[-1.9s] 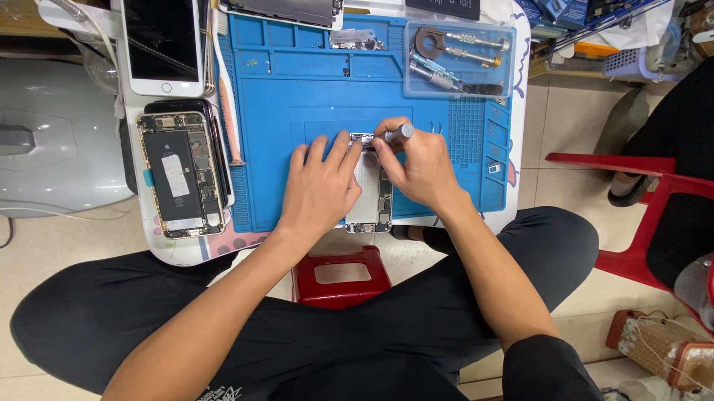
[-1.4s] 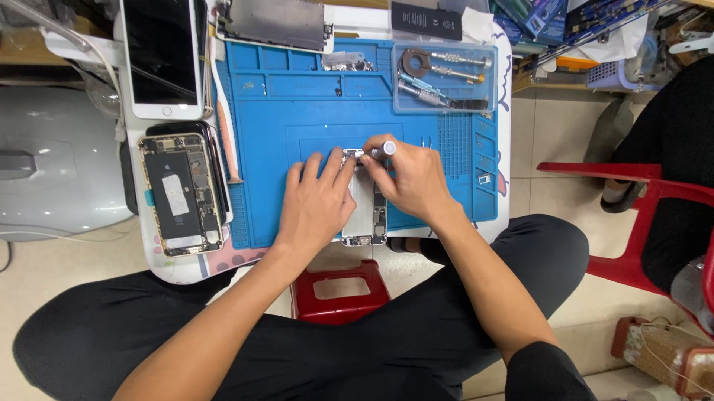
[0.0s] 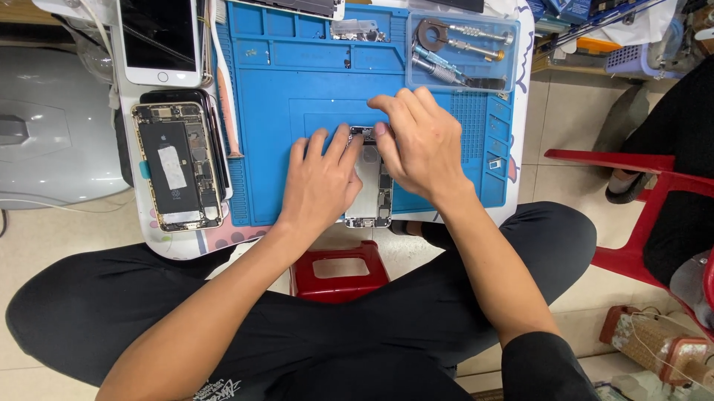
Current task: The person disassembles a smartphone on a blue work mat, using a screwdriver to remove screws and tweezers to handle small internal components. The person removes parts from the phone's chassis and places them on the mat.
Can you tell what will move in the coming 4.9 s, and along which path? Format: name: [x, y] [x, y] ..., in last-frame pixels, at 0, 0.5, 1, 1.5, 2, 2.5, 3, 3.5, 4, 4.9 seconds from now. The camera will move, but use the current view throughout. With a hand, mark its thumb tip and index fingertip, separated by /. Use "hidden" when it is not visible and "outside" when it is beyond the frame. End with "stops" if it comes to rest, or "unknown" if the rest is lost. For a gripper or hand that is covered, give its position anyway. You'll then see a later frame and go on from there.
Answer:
grey precision screwdriver: hidden hidden hidden hidden [422, 123] [385, 138] [372, 142] [406, 143] [450, 144] [471, 174]
left hand: [349, 170]/[359, 140] [348, 169]/[359, 141] [349, 169]/[360, 141] [350, 166]/[360, 134] [351, 171]/[357, 141] [349, 172]/[356, 145] [351, 172]/[352, 149] [351, 173]/[351, 151] [358, 374]/[357, 336] [337, 365]/[346, 344]
right hand: [379, 118]/[370, 107] [368, 122]/[361, 116] [375, 122]/[367, 112] [376, 121]/[368, 115] [415, 113]/[414, 104] [379, 146]/[375, 128] [374, 139]/[367, 139] [373, 142]/[365, 140] [430, 135]/[426, 124] [450, 159]/[443, 149]

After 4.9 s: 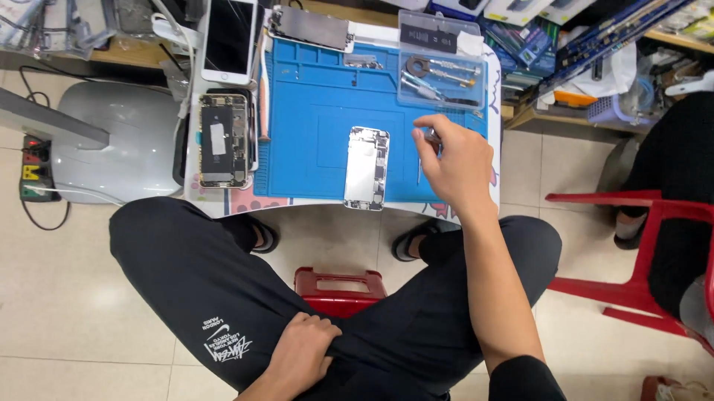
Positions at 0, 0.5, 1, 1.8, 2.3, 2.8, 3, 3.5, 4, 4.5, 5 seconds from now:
grey precision screwdriver: [432, 137] [445, 131] [472, 97] [451, 88] [444, 80] stops
curved metal tweezers: [419, 167] [419, 167] [419, 167] [419, 167] [419, 167] [418, 153] [424, 133] [431, 111] [410, 119] [378, 108] [370, 110]
left hand: [328, 359]/[338, 338] [330, 353]/[337, 348] [350, 237]/[350, 216] [332, 123]/[331, 107] [333, 128]/[331, 109] [353, 126]/[342, 141] [362, 144]/[344, 154] [354, 148]/[351, 142] [355, 148]/[351, 139] [347, 152]/[346, 146] [347, 151]/[343, 148]
right hand: [419, 131]/[415, 127] [430, 124]/[427, 116] [491, 89]/[484, 96] [459, 98]/[454, 91] [417, 135]/[416, 134] [426, 139]/[420, 134] [444, 127]/[437, 117] [418, 112]/[421, 110] [400, 122]/[399, 120] [363, 110]/[362, 107] [358, 110]/[356, 107]

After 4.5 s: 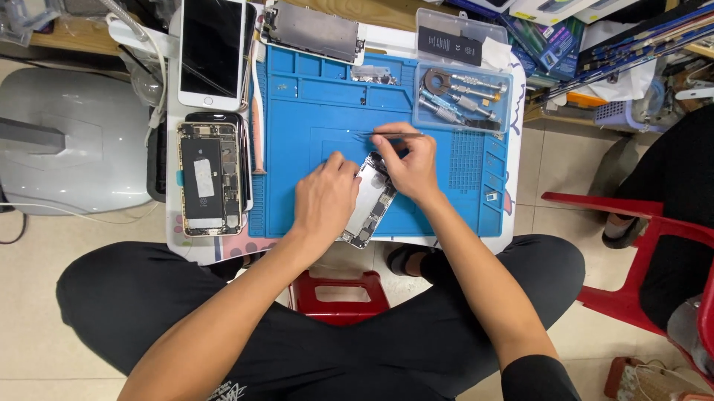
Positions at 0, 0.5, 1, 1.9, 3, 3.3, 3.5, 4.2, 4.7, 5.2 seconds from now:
open silver phone chassis: [365, 200] [369, 199] [369, 200] [361, 181] stops
curved metal tweezers: [393, 135] [384, 137] [384, 136] [450, 172] [492, 222] [465, 240] [458, 237] [456, 236] [436, 197] [442, 174]
left hand: [356, 182]/[354, 175] [355, 180]/[350, 176] [360, 185]/[352, 174] [368, 212]/[380, 179] [408, 191]/[412, 195] [411, 201]/[413, 205] [410, 202]/[410, 205] [407, 200]/[410, 206] [386, 179]/[394, 179] [386, 189]/[384, 179]
right hand: [376, 136]/[374, 132] [370, 135]/[368, 132] [368, 133]/[366, 133] [432, 168]/[428, 168] [456, 211]/[469, 209] [439, 221]/[439, 236] [430, 221]/[432, 231] [431, 218]/[429, 229] [415, 186]/[412, 188] [424, 171]/[423, 169]

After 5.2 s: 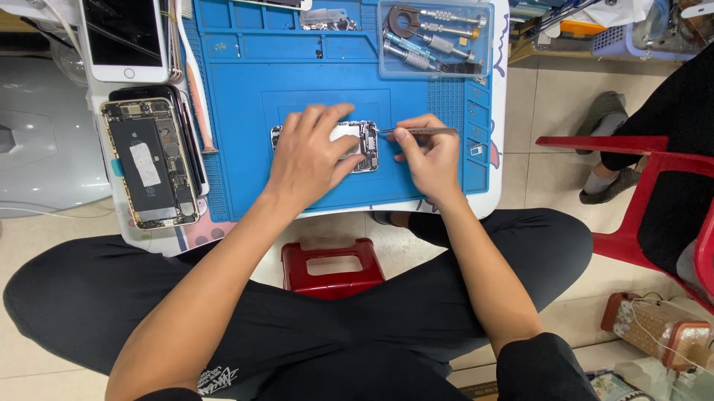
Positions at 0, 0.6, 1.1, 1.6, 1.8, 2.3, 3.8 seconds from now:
curved metal tweezers: [416, 131] [409, 133] [406, 135] [407, 135] [411, 135] [431, 142] [421, 133]
left hand: [356, 154]/[352, 143] [359, 154]/[357, 142] [357, 154]/[357, 140] [357, 154]/[357, 137] [358, 154]/[357, 136] [368, 165]/[359, 133] [355, 170]/[356, 135]
right hand: [396, 130]/[395, 127] [389, 131]/[387, 130] [388, 134]/[388, 132] [389, 133]/[389, 131] [391, 133]/[389, 131] [423, 134]/[417, 131] [416, 153]/[414, 134]

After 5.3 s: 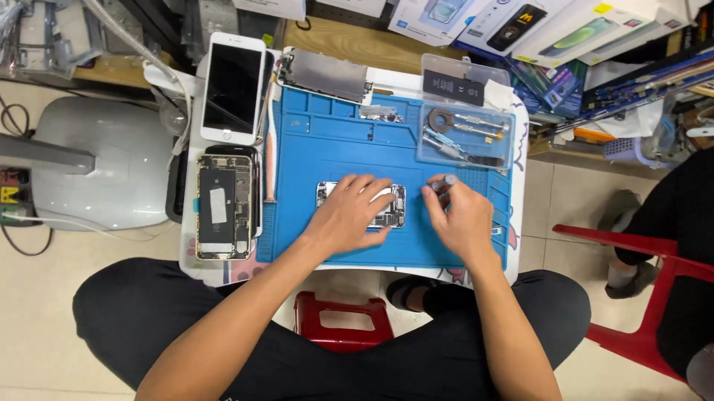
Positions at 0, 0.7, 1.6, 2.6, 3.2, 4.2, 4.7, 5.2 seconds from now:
grey precision screwdriver: [444, 186] [448, 183] [427, 187] [419, 185] [415, 185] [438, 181] [451, 178] [468, 139]
right hand: [426, 188]/[430, 187] [431, 181]/[432, 179] [412, 188]/[412, 187] [404, 186]/[406, 183] [414, 176]/[407, 166] [414, 173]/[408, 163] [463, 165]/[454, 153] [484, 146]/[477, 135]

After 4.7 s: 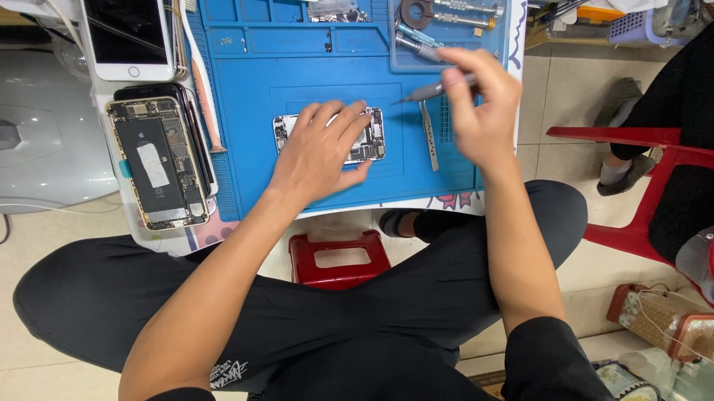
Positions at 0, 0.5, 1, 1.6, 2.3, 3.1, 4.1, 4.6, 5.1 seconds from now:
open silver phone chassis: [329, 137] [329, 137] [330, 137] [331, 149] [346, 143] [348, 141] [350, 142] [347, 139] [360, 152]
grey precision screwdriver: [435, 89] [453, 33] stops
small silver SIM tray: [490, 145] [490, 145] [490, 145] [491, 149] [390, 141] [386, 138] [382, 140] [382, 136] hidden
left hand: [372, 159]/[367, 115] [371, 159]/[372, 118] [361, 163]/[354, 98] [353, 174]/[338, 123] [364, 128]/[346, 103] [372, 132]/[351, 103] [369, 131]/[354, 105] [367, 128]/[348, 101] [375, 140]/[369, 103]
right hand: [449, 69]/[437, 53] [475, 40]/[465, 26] [510, 80]/[501, 77] [493, 148]/[496, 145] [396, 138]/[402, 146] [391, 135]/[396, 141] [387, 138]/[393, 144] [388, 135]/[385, 139] [387, 148]/[378, 145]

